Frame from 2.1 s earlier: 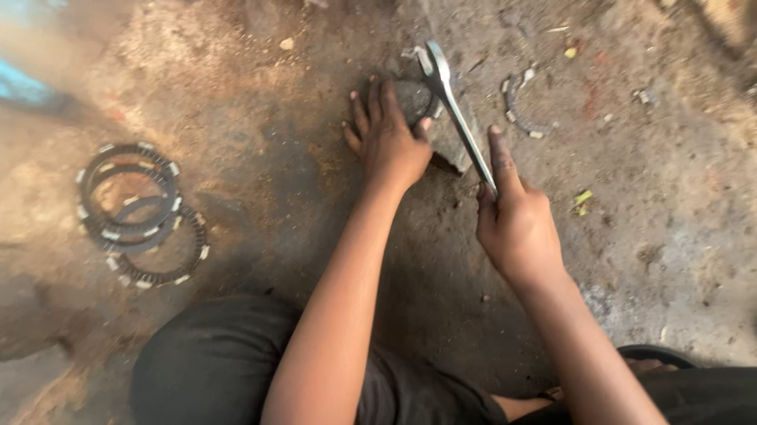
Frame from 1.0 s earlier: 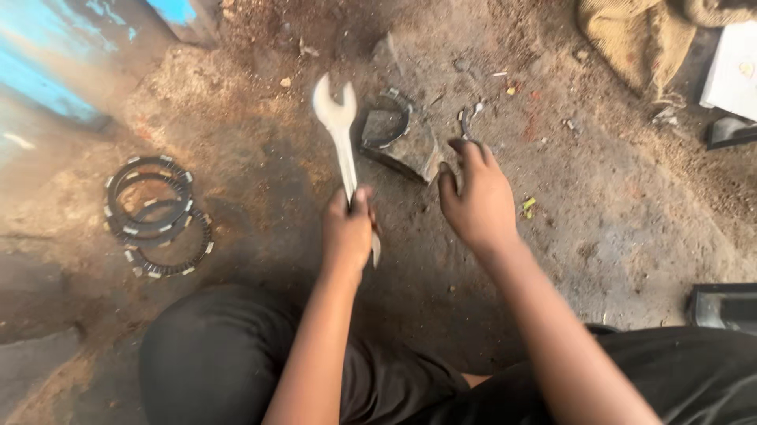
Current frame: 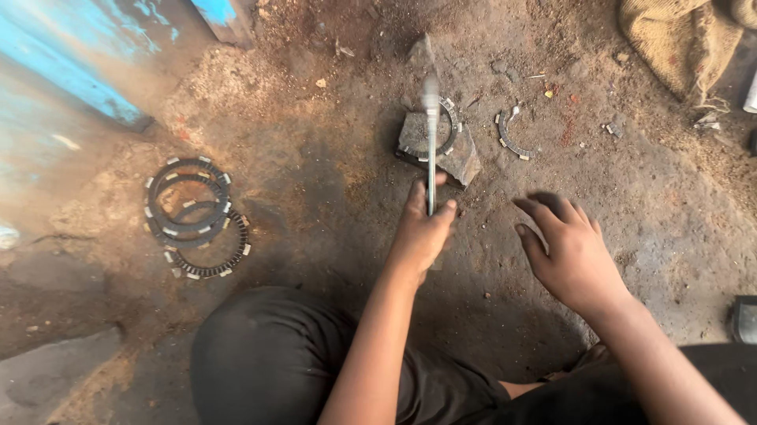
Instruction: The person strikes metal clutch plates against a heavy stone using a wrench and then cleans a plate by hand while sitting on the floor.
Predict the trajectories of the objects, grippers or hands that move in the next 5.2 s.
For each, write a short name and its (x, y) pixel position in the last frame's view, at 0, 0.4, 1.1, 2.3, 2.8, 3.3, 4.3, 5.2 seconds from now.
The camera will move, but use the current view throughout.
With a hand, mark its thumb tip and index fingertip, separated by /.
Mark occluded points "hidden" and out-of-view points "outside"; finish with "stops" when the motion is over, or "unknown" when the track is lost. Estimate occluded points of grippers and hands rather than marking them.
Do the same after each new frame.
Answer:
silver open-end wrench: (432, 159) (475, 157) (473, 146) (430, 134) (421, 148) (463, 145) (439, 158) (470, 145)
half-ring clutch plate piece: (452, 132) (452, 132) (452, 132) (477, 170) (464, 130) (450, 127) (449, 107) (443, 119)
left hand: (456, 209)/(446, 178) (482, 211)/(477, 174) (477, 200)/(466, 167) (447, 178)/(437, 148) (439, 175)/(428, 146) (474, 206)/(458, 157) (452, 190)/(457, 202) (464, 203)/(458, 216)
right hand: (520, 228)/(518, 197) (539, 153)/(520, 119) (577, 120)/(569, 102) (522, 137)/(525, 128) (507, 143)/(504, 143) (489, 139)/(488, 143) (473, 134)/(487, 133) (474, 140)/(481, 139)

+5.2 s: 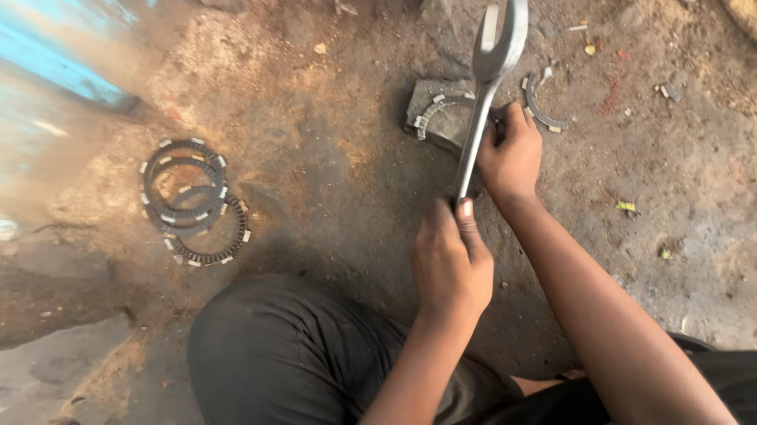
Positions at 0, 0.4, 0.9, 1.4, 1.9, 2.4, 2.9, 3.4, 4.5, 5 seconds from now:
silver open-end wrench: (474, 136) (461, 135) (442, 151) (450, 148) (448, 141) (456, 132) (443, 151) (438, 150) (427, 158) (413, 164)
half-ring clutch plate piece: (452, 99) (449, 104) (454, 104) (457, 117) (444, 104) (448, 102) (454, 101) stops
left hand: (463, 207)/(459, 218) (454, 193)/(450, 203) (448, 191)/(451, 210) (448, 183)/(454, 199) (451, 187)/(458, 203) (453, 178)/(464, 198) (450, 184)/(470, 207) (454, 194)/(474, 213) (467, 211)/(457, 190) (438, 195)/(442, 184)

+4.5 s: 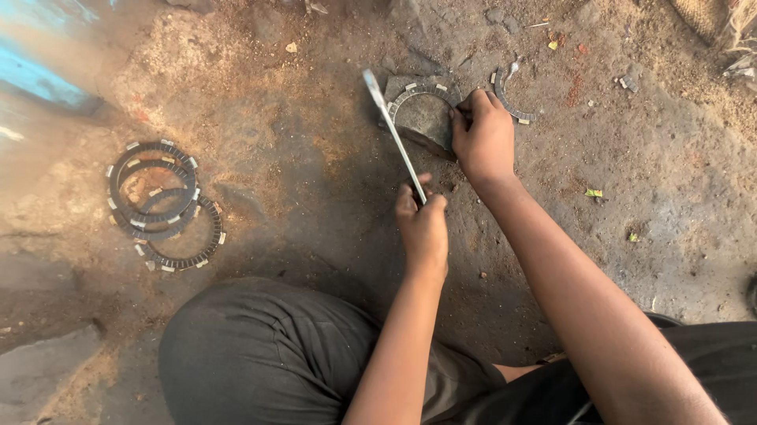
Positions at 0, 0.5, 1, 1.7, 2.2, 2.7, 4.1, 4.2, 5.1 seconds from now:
silver open-end wrench: (401, 148) (387, 153) (405, 133) (401, 125) (415, 124) (401, 146) (415, 147) (410, 135) (425, 136)
half-ring clutch plate piece: (422, 90) (423, 85) (432, 85) (440, 84) (436, 87) stops
left hand: (442, 198)/(432, 178) (412, 182)/(417, 172) (422, 180)/(428, 166) (414, 173)/(425, 163) (419, 181)/(435, 174) (409, 183)/(422, 177) (423, 187)/(445, 205) (424, 186)/(444, 200) (424, 178)/(442, 184)
right hand: (455, 113)/(466, 110) (453, 126)/(463, 111) (475, 168)/(464, 102) (469, 167)/(461, 118) (468, 166)/(460, 122) (471, 140)/(466, 110) (456, 141)/(456, 126) (455, 140)/(455, 127) (459, 147)/(457, 124)

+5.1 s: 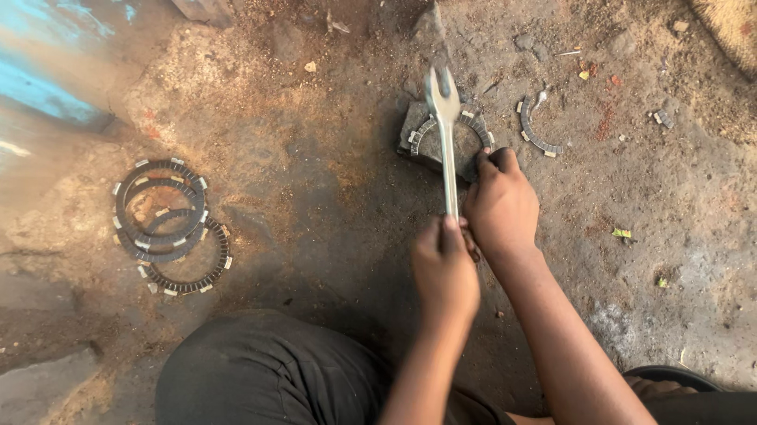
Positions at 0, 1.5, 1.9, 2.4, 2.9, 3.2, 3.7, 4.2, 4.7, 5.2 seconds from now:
silver open-end wrench: (448, 168) (448, 160) (425, 167) (451, 172) (435, 177) (434, 163) (442, 167) (439, 173) (429, 159) (444, 160)
left hand: (445, 214)/(464, 219) (445, 214)/(461, 240) (438, 217)/(444, 248) (462, 218)/(462, 246) (440, 218)/(456, 239) (441, 223)/(458, 236) (445, 209)/(460, 229) (449, 221)/(466, 240) (436, 212)/(451, 227) (445, 210)/(460, 225)

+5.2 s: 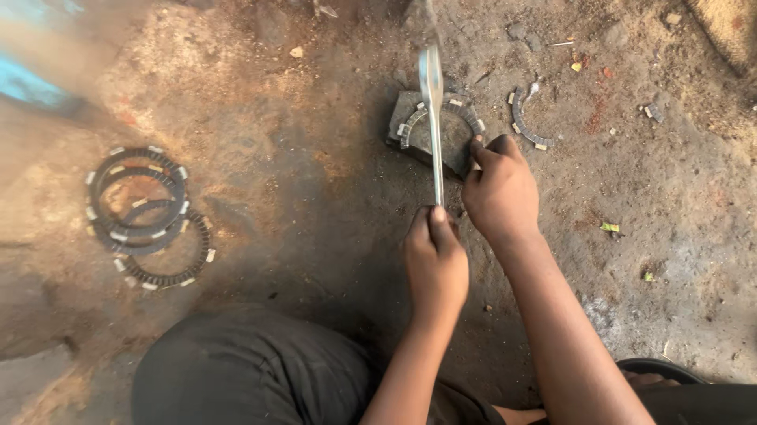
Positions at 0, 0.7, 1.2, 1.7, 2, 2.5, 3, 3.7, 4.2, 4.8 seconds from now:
silver open-end wrench: (436, 156) (446, 153) (435, 170) (440, 176) (439, 162) (425, 161) (435, 163) (433, 148) (434, 145) (419, 129)
half-ring clutch plate piece: (451, 105) (453, 102) (461, 107) (465, 114) (460, 114) (458, 107) (460, 110) (462, 105) (460, 111) (452, 106)
left hand: (438, 206)/(452, 221) (449, 206)/(462, 219) (433, 200)/(449, 225) (439, 206)/(455, 233) (435, 197)/(442, 221) (423, 195)/(434, 227) (432, 191)/(442, 223) (436, 194)/(447, 219) (436, 200)/(447, 216) (421, 180)/(433, 201)
right hand: (479, 170)/(472, 147) (476, 165)/(473, 149) (479, 167)/(476, 155) (480, 171)/(475, 153) (477, 174)/(476, 158) (476, 171)/(475, 154) (478, 176)/(476, 158) (479, 169)/(477, 157) (488, 161)/(494, 139) (478, 168)/(480, 137)

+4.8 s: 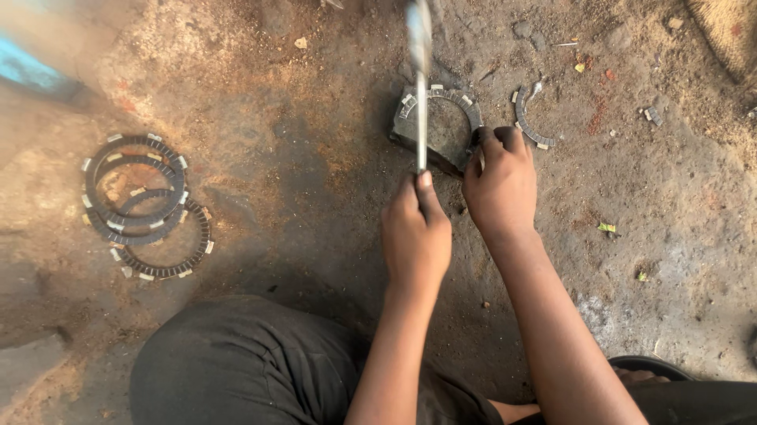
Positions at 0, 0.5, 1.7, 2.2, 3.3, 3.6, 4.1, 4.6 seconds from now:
silver open-end wrench: (422, 118) (444, 150) (444, 150) (457, 146) (451, 151) (447, 152) (415, 139) (419, 144)
half-ring clutch plate piece: (454, 96) (465, 93) (493, 76) (493, 76) (493, 76) (493, 76) (493, 76) (483, 73)
left hand: (422, 170)/(434, 192) (441, 187)/(443, 209) (442, 189)/(447, 216) (457, 191)/(463, 215) (446, 191)/(452, 222) (444, 192)/(450, 222) (427, 180)/(445, 202) (428, 184)/(446, 211)
right hand: (479, 160)/(482, 129) (476, 160)/(474, 137) (407, 209)/(429, 162) (340, 244)/(359, 187) (459, 234)/(491, 166) (569, 160)/(616, 88) (483, 168)/(504, 122) (491, 101)/(510, 91)

